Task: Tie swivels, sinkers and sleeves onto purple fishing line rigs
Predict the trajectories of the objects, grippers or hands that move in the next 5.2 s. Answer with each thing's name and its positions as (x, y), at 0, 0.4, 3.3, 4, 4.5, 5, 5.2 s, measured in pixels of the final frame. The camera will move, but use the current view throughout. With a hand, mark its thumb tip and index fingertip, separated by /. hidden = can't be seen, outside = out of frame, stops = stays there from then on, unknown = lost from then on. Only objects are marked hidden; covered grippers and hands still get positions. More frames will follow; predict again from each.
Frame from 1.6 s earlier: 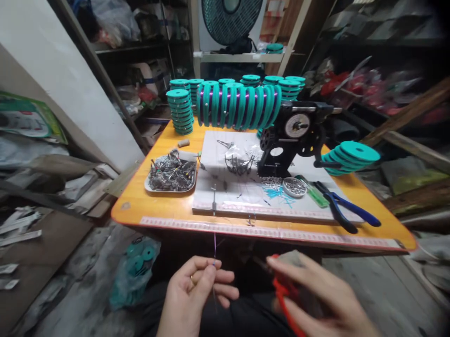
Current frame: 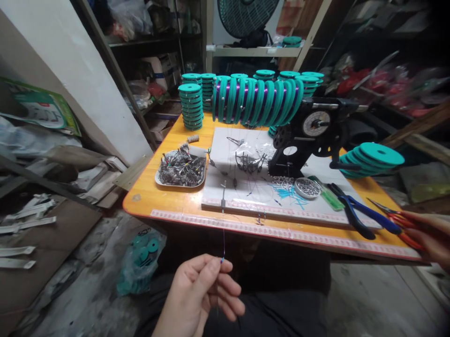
purple fishing line rig with sinker: (223, 203) (220, 204) (212, 164) stops
purple fishing line rig with sinker: hidden hidden (246, 171) (230, 198) (235, 194) (239, 190) (233, 193)
thin blue sleeve: hidden hidden hidden hidden hidden (309, 233) (297, 254)
left hand: (223, 254)/(227, 268) (226, 258)/(231, 271) (217, 150)/(217, 157) (282, 268)/(292, 255) unknown

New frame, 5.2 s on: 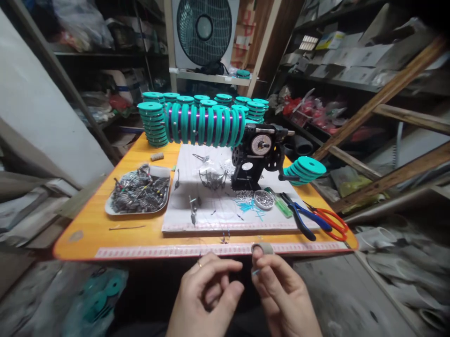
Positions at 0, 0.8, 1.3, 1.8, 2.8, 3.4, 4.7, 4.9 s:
purple fishing line rig with sinker: (193, 217) (170, 221) (177, 219) (191, 203) (179, 213) (177, 212) (175, 209) (186, 209)
thin blue sleeve: (255, 272) outside (221, 312) (239, 237) (216, 274) (212, 270) (206, 263) (214, 259)
left hand: (243, 278)/(241, 271) (220, 309)/(207, 309) (218, 299)/(207, 305) (221, 259)/(224, 266) (207, 274)/(212, 284) (205, 271)/(208, 280) (199, 263)/(197, 272) (204, 266)/(202, 273)
right hand: (259, 266)/(254, 264) (196, 329)/outside (215, 304)/(211, 310) (242, 246)/(232, 248) (221, 258)/(208, 265) (216, 259)/(208, 272) (200, 274)/(200, 259) (206, 265)/(204, 262)

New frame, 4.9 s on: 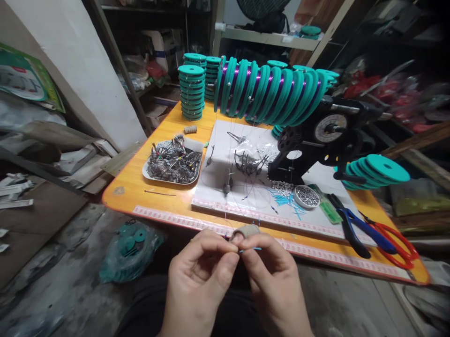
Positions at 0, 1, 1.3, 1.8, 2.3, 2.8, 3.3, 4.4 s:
purple fishing line rig with sinker: (227, 188) (211, 186) (217, 189) (222, 189) (215, 188) (209, 188) (208, 188) (215, 188)
left hand: (240, 253)/(237, 258) (232, 255)/(234, 263) (229, 256)/(231, 265) (229, 254)/(233, 263) stops
right hand: (241, 252)/(241, 249) (239, 253)/(236, 254) stops

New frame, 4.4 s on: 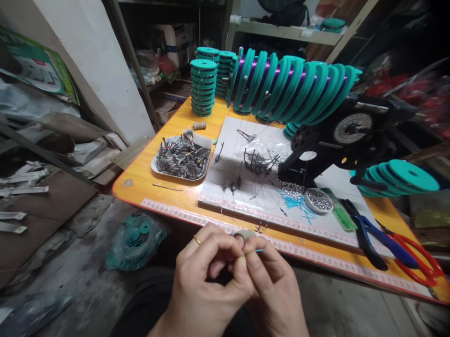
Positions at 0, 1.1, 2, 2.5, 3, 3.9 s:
purple fishing line rig with sinker: (224, 185) (222, 175) (228, 167) (230, 169) stops
left hand: (233, 254)/(241, 264) (238, 254)/(249, 253) (240, 245)/(253, 243) (235, 247)/(244, 255) (234, 257)/(241, 267) (240, 264)/(240, 246)
right hand: (244, 255)/(241, 254) (252, 249)/(252, 248) (254, 239)/(248, 244) (256, 250)/(251, 254) (252, 260)/(248, 265) (249, 255)/(247, 258)

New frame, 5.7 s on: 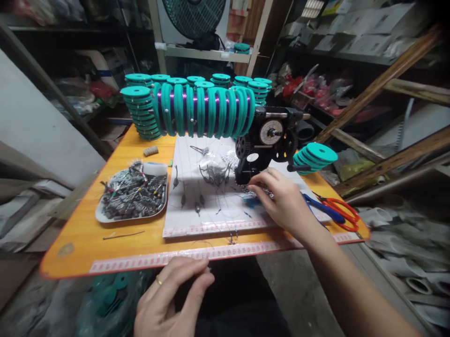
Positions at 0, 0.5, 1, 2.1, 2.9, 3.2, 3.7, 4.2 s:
purple fishing line rig with sinker: (184, 199) (182, 201) (182, 200) (176, 204) stops
small metal swivel: (247, 187) (238, 243) (217, 254) (203, 287) stops
left hand: (209, 277)/(205, 271) (211, 280)/(213, 281) (190, 276)/(189, 275) (200, 293)/(202, 294) (201, 294)/(201, 294) (204, 296)/(204, 298) (206, 296)/(201, 284) (205, 290)/(203, 298)
right hand: (254, 185)/(252, 187) (246, 238)/(243, 242) (228, 253)/(220, 251) (209, 280)/(206, 286) (208, 284)/(204, 290) (209, 291)/(207, 295) (211, 283)/(210, 286) (207, 285)/(207, 289)

